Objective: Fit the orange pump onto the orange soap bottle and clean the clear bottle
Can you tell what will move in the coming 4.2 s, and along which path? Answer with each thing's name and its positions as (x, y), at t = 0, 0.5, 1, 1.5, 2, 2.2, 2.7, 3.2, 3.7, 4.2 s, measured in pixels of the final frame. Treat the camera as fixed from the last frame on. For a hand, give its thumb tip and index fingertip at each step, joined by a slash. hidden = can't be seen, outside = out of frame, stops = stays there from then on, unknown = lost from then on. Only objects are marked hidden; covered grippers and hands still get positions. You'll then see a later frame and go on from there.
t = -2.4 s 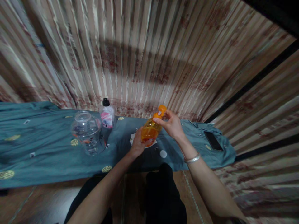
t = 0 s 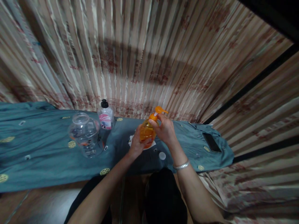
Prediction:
right hand: (148, 119)/(151, 118) (155, 120)/(151, 115) (154, 124)/(150, 119) (151, 122)/(153, 119) (148, 120)/(156, 116) (153, 124)/(156, 110) (150, 120)/(156, 118) (152, 123)/(152, 119) (151, 124)/(151, 117) (148, 122)/(154, 117)

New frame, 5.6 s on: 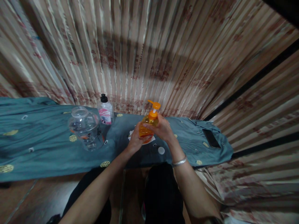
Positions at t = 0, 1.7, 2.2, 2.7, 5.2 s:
orange soap bottle: (147, 128) (135, 128) (136, 128) (137, 131) hidden
orange pump: (155, 108) (140, 107) (139, 107) (143, 108) hidden
white tissue: (132, 135) (150, 118) (148, 118) (146, 118) hidden
left hand: (151, 136)/(144, 122) (140, 136)/(132, 127) (141, 136)/(133, 126) (142, 144)/(132, 126) unknown
right hand: (143, 123)/(149, 117) (147, 118)/(146, 117) unknown

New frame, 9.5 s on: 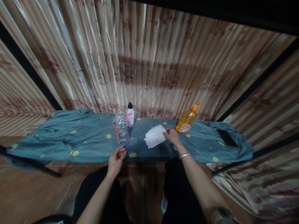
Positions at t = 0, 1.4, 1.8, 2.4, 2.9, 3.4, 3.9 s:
white tissue: (155, 136) (160, 129) stops
small clear bottle with pink label: (130, 117) (145, 131) (145, 150) (153, 154) stops
black bottle cap: (130, 106) (149, 114) (148, 131) (155, 132) (156, 133) (156, 133) (159, 132)
left hand: (126, 152)/(123, 148) (141, 155)/(133, 144) (148, 160)/(141, 149) unknown
right hand: (164, 132)/(163, 130) (142, 127)/(147, 123) (144, 143)/(145, 135) (153, 136)/(153, 135) (153, 137)/(155, 136) (154, 137)/(156, 137) (158, 137)/(156, 136)

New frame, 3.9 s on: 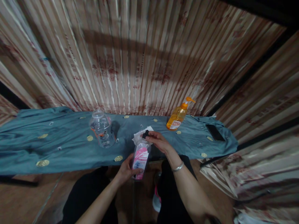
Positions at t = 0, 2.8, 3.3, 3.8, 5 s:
small clear bottle with pink label: (141, 159) (142, 137) (146, 132) (149, 128) (141, 128)
black bottle cap: (146, 134) (172, 140) stops
large clear bottle with orange label: (102, 128) hidden hidden (119, 130) (127, 124)
right hand: (145, 138)/(144, 136) (141, 143)/(141, 136) unknown

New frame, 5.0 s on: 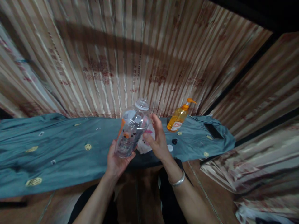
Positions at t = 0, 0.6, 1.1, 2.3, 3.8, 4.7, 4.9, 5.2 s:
small clear bottle with pink label: (148, 134) (150, 132) (153, 130) (152, 129) stops
large clear bottle with orange label: (131, 129) (117, 134) (122, 136) (123, 138) (119, 136) stops
left hand: (117, 137)/(125, 136) (103, 141)/(108, 139) (109, 143)/(109, 142) (109, 143)/(109, 141) (109, 140)/(98, 134) (120, 153)/(97, 133) (120, 154)/(96, 133) (118, 156)/(96, 134)
right hand: (142, 134)/(151, 114) (146, 138)/(153, 126) (149, 134)/(155, 129) (149, 135)/(154, 126) (148, 135)/(154, 126) (150, 135)/(155, 127) stops

